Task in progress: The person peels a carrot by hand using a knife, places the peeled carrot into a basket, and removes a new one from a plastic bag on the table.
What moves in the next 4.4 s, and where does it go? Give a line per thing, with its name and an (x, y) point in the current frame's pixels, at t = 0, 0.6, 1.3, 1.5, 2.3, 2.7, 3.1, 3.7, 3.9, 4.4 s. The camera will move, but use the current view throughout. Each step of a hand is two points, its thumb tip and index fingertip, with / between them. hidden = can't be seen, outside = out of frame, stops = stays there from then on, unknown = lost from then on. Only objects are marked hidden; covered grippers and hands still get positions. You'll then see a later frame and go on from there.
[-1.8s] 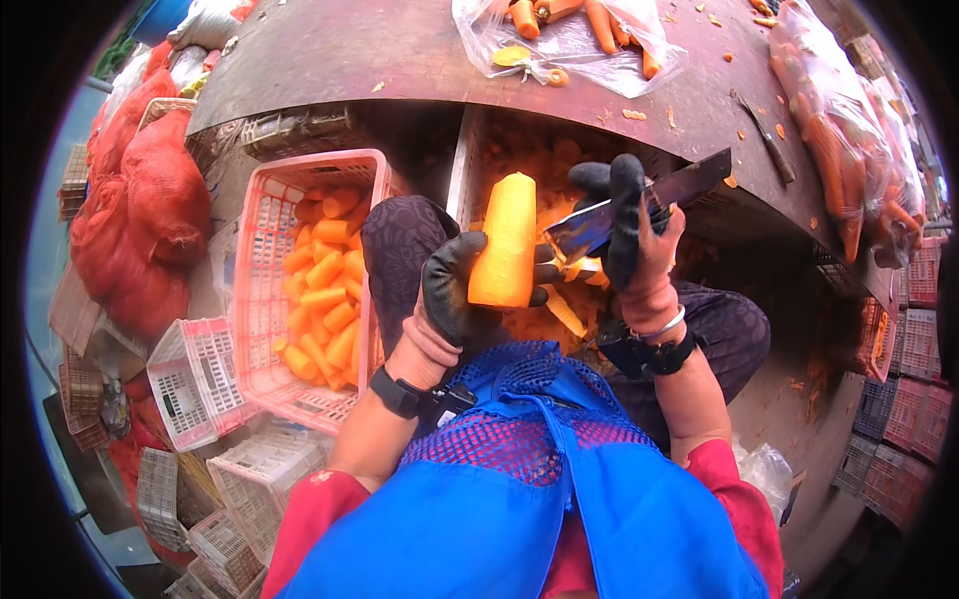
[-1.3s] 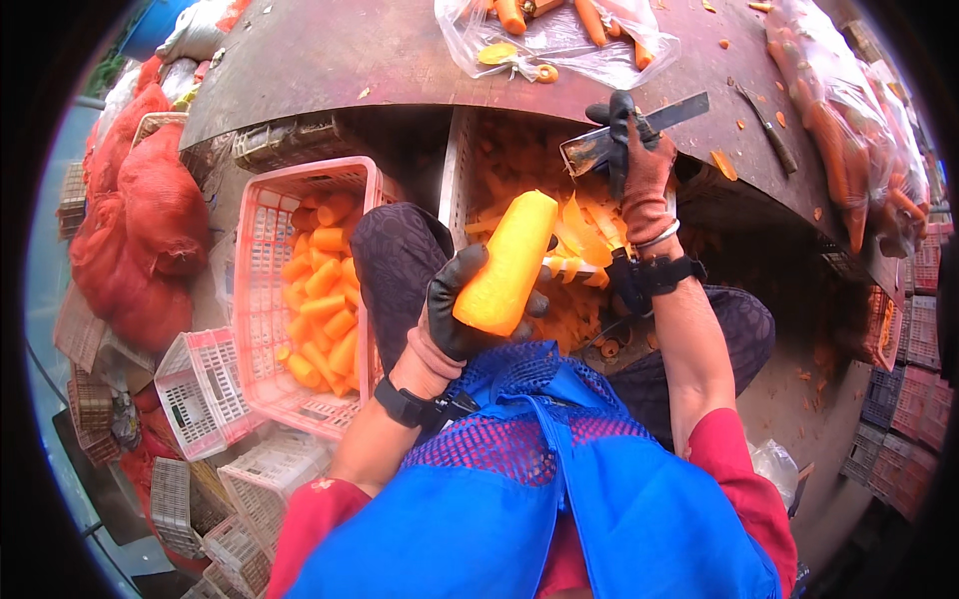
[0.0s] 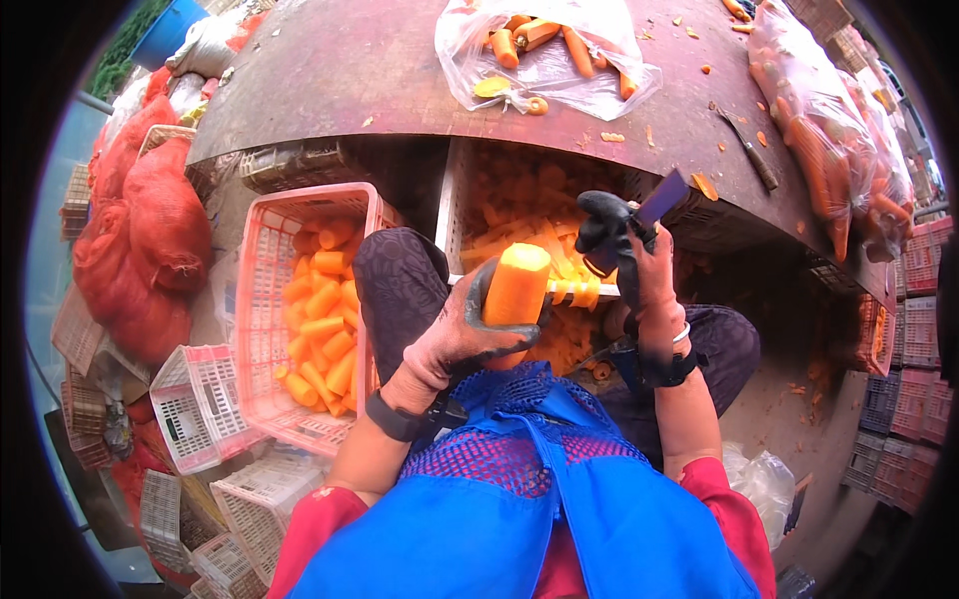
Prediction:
peeling knife with flat steel blade: (641, 219) (559, 271) (548, 265) (581, 238) (692, 206) (688, 209) (678, 223) (647, 208) (603, 202) (629, 214)
short thick carrot: (514, 302) (525, 269) (467, 236) (524, 262) (551, 301) (541, 294) (531, 285) (505, 280) (507, 285) (442, 267)
left hand: (531, 337)/(535, 277) (540, 306)/(530, 257) (466, 228)/(475, 187) (527, 300)/(517, 203) (560, 345)/(559, 298) (548, 343)/(536, 276) (510, 318)/(503, 251) (471, 302)/(479, 244) (480, 302)/(498, 241) (442, 319)/(481, 245)
right hand: (617, 213)/(589, 207) (568, 284)/(557, 243) (539, 240)/(509, 263) (571, 250)/(538, 233) (713, 161)/(665, 150) (700, 164)/(651, 154) (685, 179)/(641, 170) (638, 167)/(599, 173) (583, 160)/(542, 176) (599, 187)/(580, 177)

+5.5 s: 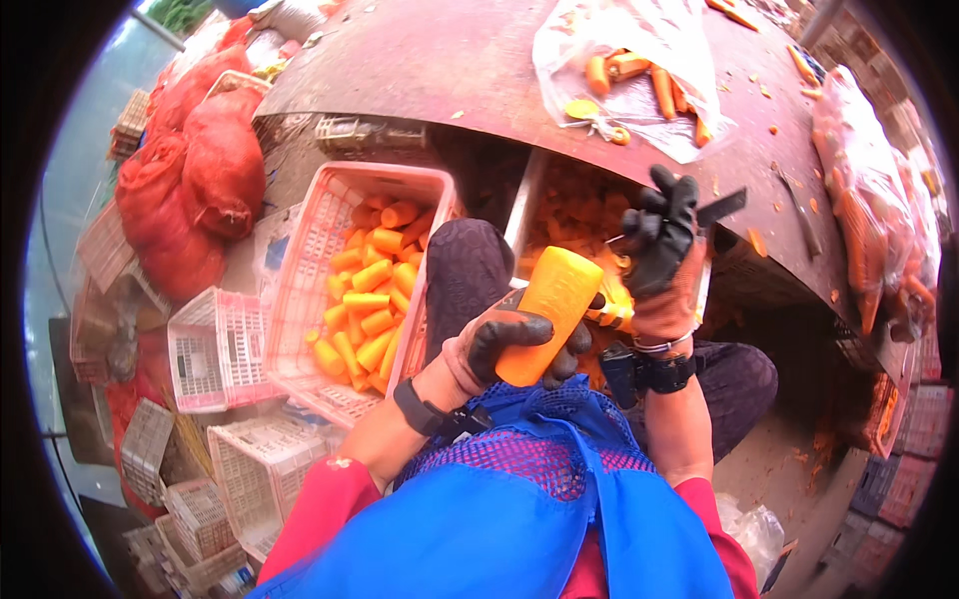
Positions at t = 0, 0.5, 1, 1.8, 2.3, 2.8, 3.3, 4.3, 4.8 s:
peeling knife with flat steel blade: (679, 226) (699, 252) (745, 275) (727, 272) (742, 275) (713, 251) (692, 272) (582, 318) hidden
long tapered carrot: (596, 75) (596, 75) (604, 76) hidden hidden (624, 186) (621, 214) (565, 224) (555, 227)
left hand: (542, 327)/(586, 305) (399, 258)/(375, 220) (628, 93)/(604, 82) (607, 106)/(603, 87) (597, 94)/(574, 90) (577, 179)/(592, 152) (567, 225)/(580, 160) (600, 241)/(560, 213) (593, 257)/(550, 206)
right hand: (698, 186)/(654, 177) (698, 230)/(684, 219) (741, 255)/(722, 246) (725, 249)/(707, 238) (741, 254)/(721, 244) (706, 228)/(697, 220) (678, 253)/(644, 255) (566, 318)/(550, 315) (540, 290)/(531, 283)

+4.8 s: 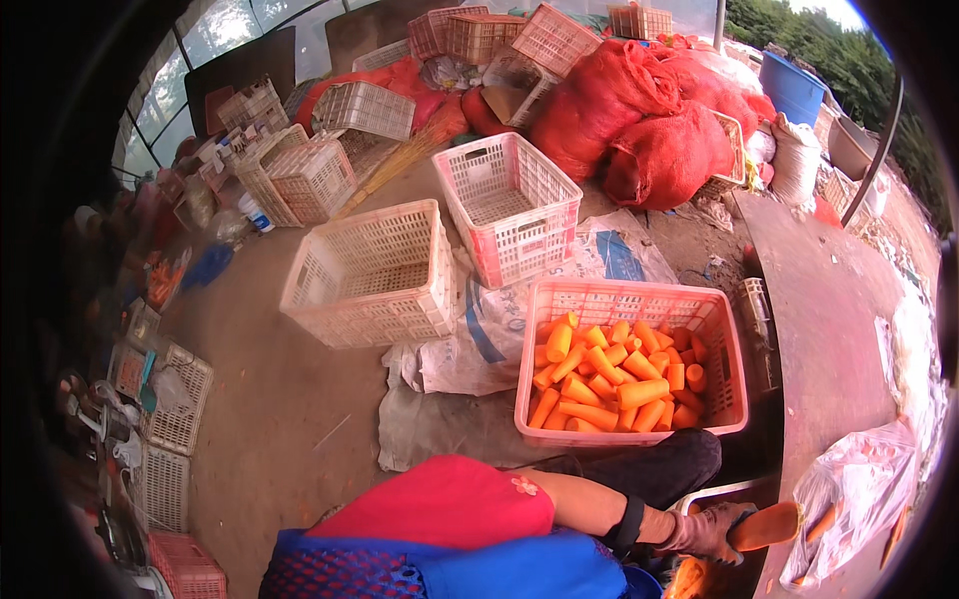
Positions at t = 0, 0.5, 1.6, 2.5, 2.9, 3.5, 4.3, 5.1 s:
peeling knife with flat steel blade: hidden hidden outside (701, 549) (732, 590) outside outside outside
long tapered carrot: (749, 533) (727, 537) (709, 576) outside (710, 562) (698, 581) (678, 572) (671, 572)
left hand: (733, 563)/(757, 521) (746, 553)/(755, 511) (691, 592)/(711, 578) outside (691, 582)/(717, 560) (712, 583)/(693, 597) (679, 585)/(693, 575) (657, 585)/(694, 570)
right hand: (699, 537)/(696, 525) (696, 564)/(699, 552) outside/(727, 597) (694, 562)/(693, 564) (734, 573)/(735, 565) outside outside/(767, 598) (760, 592)/(760, 582)

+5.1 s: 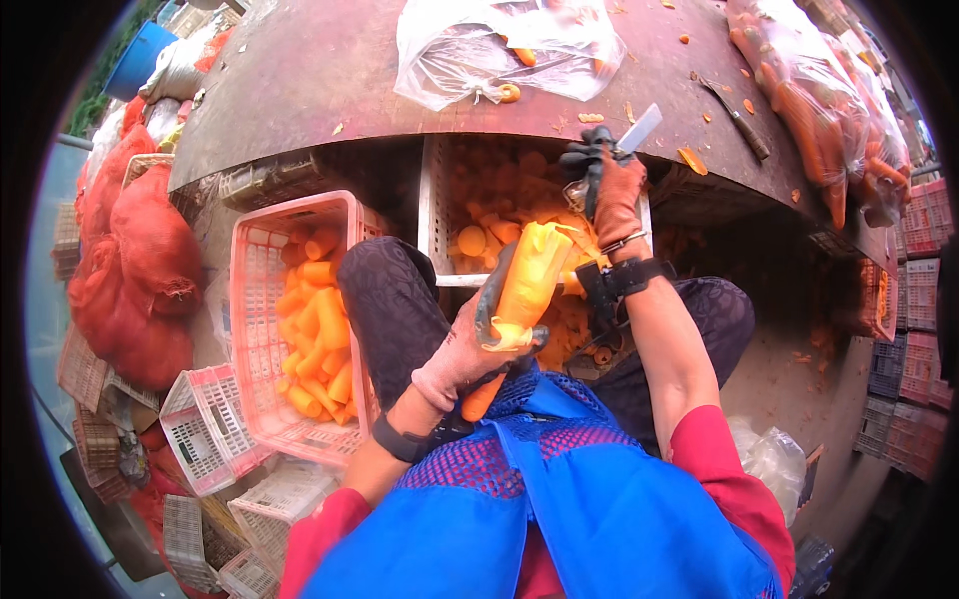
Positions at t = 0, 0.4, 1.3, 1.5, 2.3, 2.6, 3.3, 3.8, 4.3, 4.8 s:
peeling knife with flat steel blade: (616, 154) (599, 187) (584, 255) (636, 244) (668, 221) (616, 215) (578, 210) (605, 153) (620, 132) (604, 132)
long tapered carrot: (514, 314) (476, 297) (488, 213) (557, 203) (544, 257) (524, 271) (489, 246) (487, 259) (495, 258) (508, 274)
left hand: (534, 332)/(520, 274) (479, 285)/(505, 295) (504, 223)/(480, 144) (481, 166)/(509, 121) (525, 280)/(559, 276) (522, 313)/(543, 282) (490, 302)/(501, 253) (477, 314)/(497, 256) (486, 318)/(506, 260) (495, 332)/(515, 277)
right hand: (595, 136)/(580, 137) (588, 150)/(557, 145) (572, 251)/(538, 257) (626, 230)/(598, 218) (672, 182)/(630, 172) (591, 192)/(570, 193) (553, 189)/(540, 195) (591, 134)/(567, 137) (601, 115)/(585, 116) (589, 120)/(576, 124)

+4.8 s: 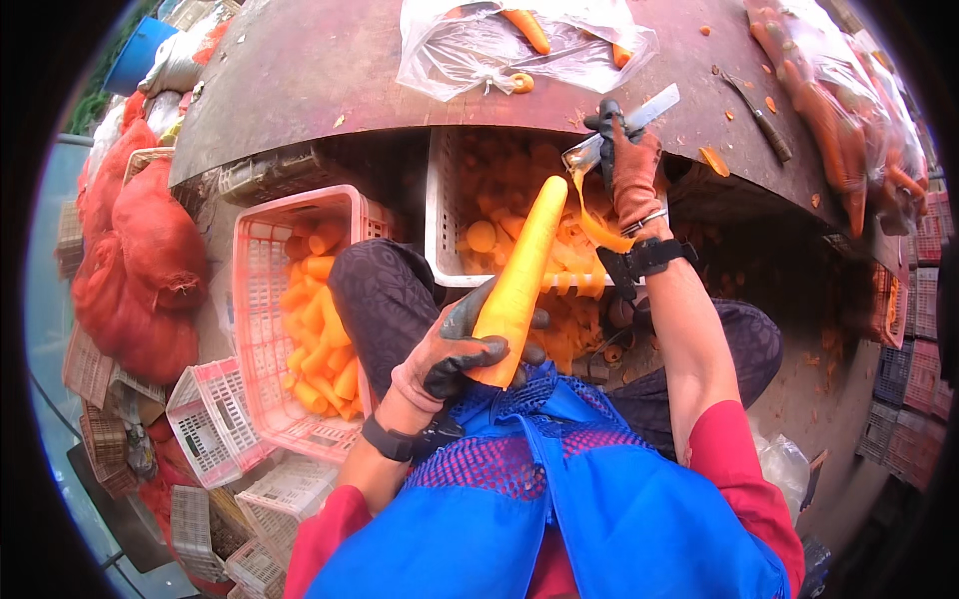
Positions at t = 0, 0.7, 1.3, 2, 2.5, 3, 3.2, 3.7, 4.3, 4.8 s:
peeling knife with flat steel blade: (622, 129) (656, 126) (665, 134) (568, 216) (564, 270) (642, 127) (609, 225) (633, 131) (618, 155) (572, 263)
long tapered carrot: (520, 283) (511, 276) (502, 264) (492, 297) (479, 276) (498, 285) (491, 281) (503, 283) (504, 298) (498, 289)
left hand: (506, 347)/(527, 285) (480, 322)/(512, 270) (444, 277)/(505, 270) (491, 314)/(506, 284) (472, 305)/(501, 280) (455, 291)/(514, 287) (461, 278)/(507, 274) (465, 280)/(527, 278) (475, 291)/(524, 285) (473, 284)/(518, 277)
right hand: (606, 115)/(591, 119) (646, 108)/(628, 109) (639, 116)/(636, 127) (555, 184)/(536, 193) (547, 245)/(522, 240) (629, 115)/(617, 119) (601, 196)/(566, 197) (622, 109)/(607, 113) (606, 139)/(590, 135) (548, 243)/(521, 251)

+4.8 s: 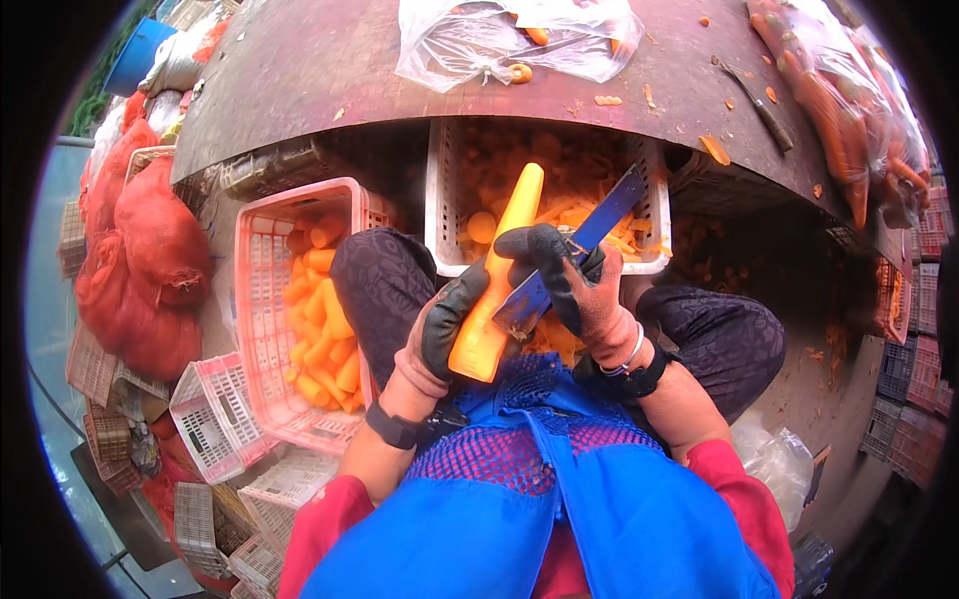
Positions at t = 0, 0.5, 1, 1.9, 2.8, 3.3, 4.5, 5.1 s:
peeling knife with flat steel blade: (572, 250) (669, 148) (661, 138) (609, 213) (649, 198) (722, 226) (631, 161) (646, 153)
long tapered carrot: (498, 277) (491, 278) (499, 311) (538, 287) (580, 271) (523, 309) (514, 314) (510, 312)
left hand: (472, 271)/(518, 265) (467, 290)/(512, 266) (481, 351)/(521, 295) (521, 295)/(531, 252) (562, 301)/(580, 287) (551, 347)/(580, 272) (538, 315)/(537, 276) (528, 322)/(515, 263)
right hand: (548, 229)/(520, 238) (666, 123)/(656, 123) (656, 118)/(634, 107) (585, 198)/(564, 216) (652, 192)/(582, 173) (743, 185)/(693, 167) (609, 140)/(587, 137) (636, 119)/(615, 118)

